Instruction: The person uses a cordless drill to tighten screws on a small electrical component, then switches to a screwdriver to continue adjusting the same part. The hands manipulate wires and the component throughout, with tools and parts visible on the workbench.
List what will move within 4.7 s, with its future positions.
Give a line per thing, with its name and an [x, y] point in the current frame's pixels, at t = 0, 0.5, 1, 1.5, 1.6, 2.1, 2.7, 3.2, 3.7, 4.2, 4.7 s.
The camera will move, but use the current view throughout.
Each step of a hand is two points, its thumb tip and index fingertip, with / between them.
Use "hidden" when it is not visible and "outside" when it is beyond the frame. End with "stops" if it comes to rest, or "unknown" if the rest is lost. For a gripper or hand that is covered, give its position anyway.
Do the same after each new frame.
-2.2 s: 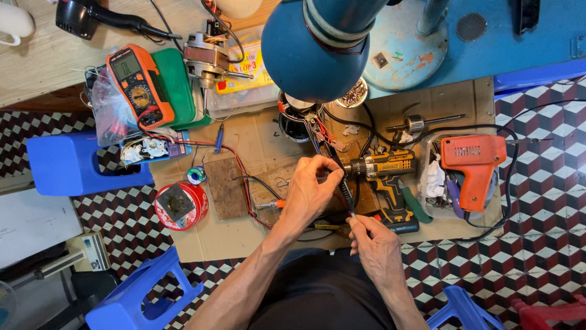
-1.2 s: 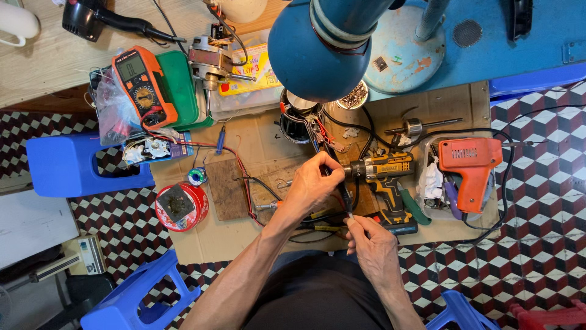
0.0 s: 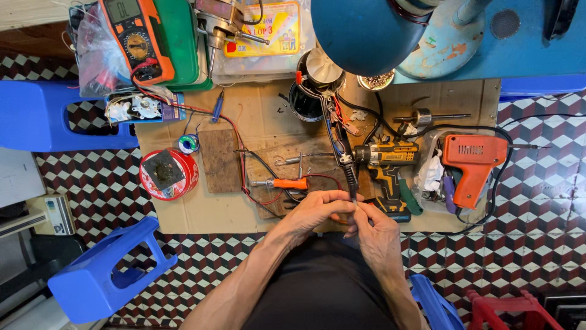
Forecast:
left hand: [351, 206]/[360, 201] [353, 202]/[356, 194] [355, 199]/[352, 180] [355, 202]/[336, 164] [356, 203]/[333, 162] [356, 200]/[336, 159] [356, 200]/[337, 162] [355, 199]/[339, 161] [354, 201]/[337, 164] [353, 201]/[343, 168] [352, 192]/[356, 177]
right hand: [357, 209]/[348, 206] [371, 193]/[371, 182] [349, 161]/[349, 151] [350, 156]/[354, 151] [350, 154]/[356, 151] [354, 152]/[358, 154] [355, 151]/[359, 152] [353, 154]/[353, 151] [348, 153]/[355, 152] [373, 183]/[364, 179] [359, 215]/[354, 218]

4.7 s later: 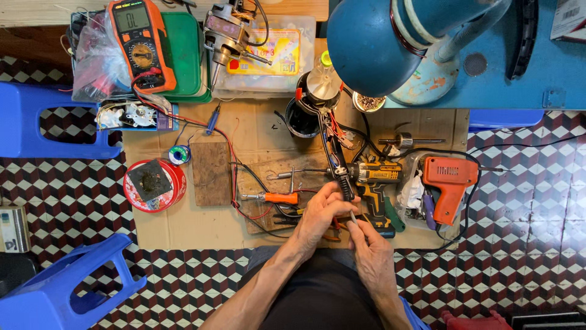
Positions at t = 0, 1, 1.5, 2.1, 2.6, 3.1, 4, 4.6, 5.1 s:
yellow and black cordless drill: [374, 182] [374, 182] [378, 181] [379, 183] [473, 265] [504, 277] [458, 272] [448, 273] [440, 272]
left hand: [348, 204]/[350, 190] [343, 182]/[356, 177] [344, 182]/[356, 177] [345, 182]/[349, 184] [345, 181]/[347, 180] [346, 182]/[350, 176] [347, 182]/[351, 176] [349, 180]/[353, 183] [348, 180]/[353, 184]
right hand: [352, 227]/[346, 231] [350, 222]/[340, 226] [370, 206]/[391, 194] [365, 201]/[389, 193] [446, 274]/[468, 265] [495, 276]/[484, 247] [443, 261]/[457, 239] [433, 265]/[452, 240] [424, 259]/[439, 238]

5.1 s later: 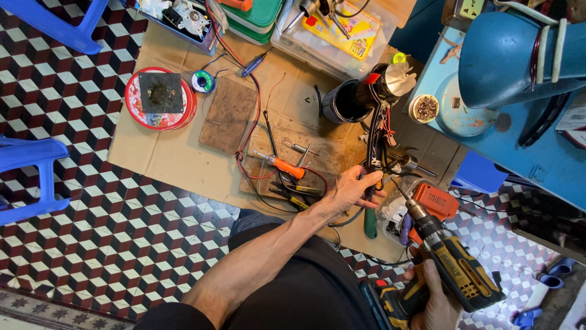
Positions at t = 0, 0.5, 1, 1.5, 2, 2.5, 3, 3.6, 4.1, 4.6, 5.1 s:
yellow and black cordless drill: [444, 270] [420, 242] [386, 201] [374, 197] stops
left hand: [378, 172]/[374, 179] [357, 167]/[369, 180] [370, 142]/[382, 150] [381, 145]/[384, 152] [384, 146]/[389, 151] [381, 146]/[384, 155] [385, 146]/[382, 148] [385, 150]/[377, 147] [380, 156]/[376, 148] [374, 159]/[371, 153] [376, 160]/[377, 153]
right hand: [426, 258]/[438, 246] [408, 234]/[414, 222] [376, 196]/[368, 193] [402, 202]/[386, 194] [398, 186]/[382, 181] [384, 179]/[371, 180] [379, 179]/[370, 177] [382, 179]/[371, 182] [378, 180]/[370, 183] [374, 180]/[372, 178] [364, 188]/[372, 186]

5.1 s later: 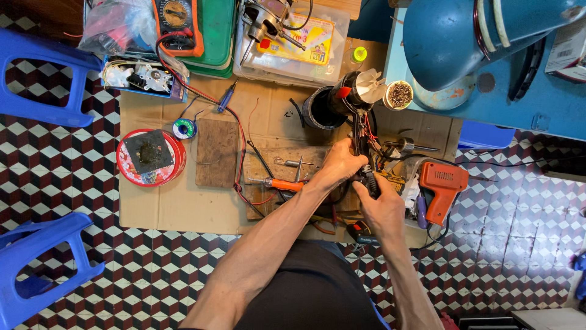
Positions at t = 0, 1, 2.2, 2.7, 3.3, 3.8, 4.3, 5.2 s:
left hand: [366, 158]/[365, 150] [363, 158]/[361, 154] [375, 157]/[371, 154] [375, 155]/[371, 156] [375, 169]/[366, 153] [378, 167]/[371, 164] [370, 171]/[363, 169] [369, 171]/[366, 165]
right hand: [361, 189]/[370, 184] [367, 186]/[363, 189] [377, 194]/[368, 200] [371, 191]/[372, 180] [389, 189]/[379, 179] [359, 220]/[359, 209] [466, 288]/[465, 288] [491, 248]/[479, 243]

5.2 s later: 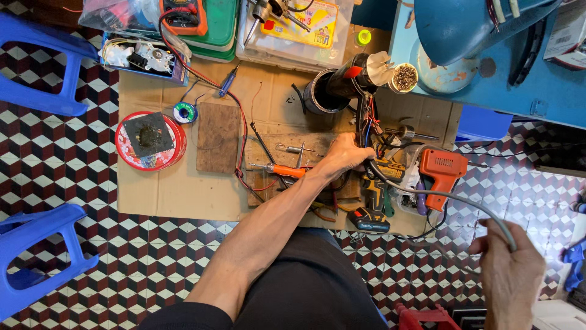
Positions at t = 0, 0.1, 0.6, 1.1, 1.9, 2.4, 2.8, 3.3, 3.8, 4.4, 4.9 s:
left hand: [372, 154]/[368, 149] [372, 154]/[367, 150] [373, 155]/[363, 151] [372, 154]/[363, 153] [373, 154]/[365, 146] [370, 162]/[353, 142] [371, 161]/[353, 144] [368, 162]/[353, 144] [372, 159]/[359, 144] [356, 124]/[367, 136] [357, 123]/[368, 135]
right hand: [494, 224]/[482, 220] [473, 238]/[459, 240] [385, 248]/[381, 243] [362, 168]/[369, 169] [402, 184]/[398, 180] [402, 186]/[407, 180] [383, 149]/[376, 141] [375, 151]/[373, 149] [385, 169]/[370, 174] [375, 177]/[365, 184] [377, 176]/[365, 178]

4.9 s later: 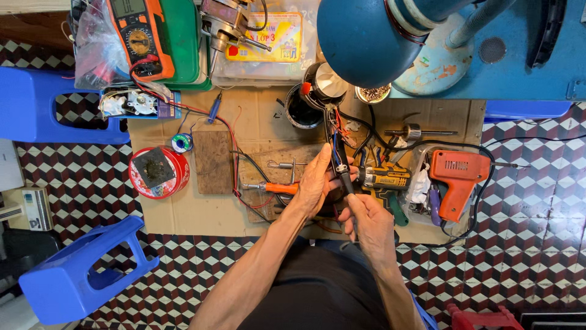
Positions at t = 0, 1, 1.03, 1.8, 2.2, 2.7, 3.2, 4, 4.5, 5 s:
left hand: [324, 146]/[344, 152] [321, 154]/[343, 162] [322, 154]/[344, 163] [332, 158]/[343, 159] [336, 164]/[340, 162] [336, 166]/[340, 158] [333, 168]/[339, 170] stops
right hand: [353, 200]/[343, 201] [351, 207]/[345, 199] [351, 207]/[345, 200] [351, 207]/[352, 194] [348, 208]/[347, 195] [346, 209]/[344, 196] [344, 208]/[341, 197] [342, 210]/[343, 197] [349, 207]/[350, 192] [368, 209]/[392, 199]

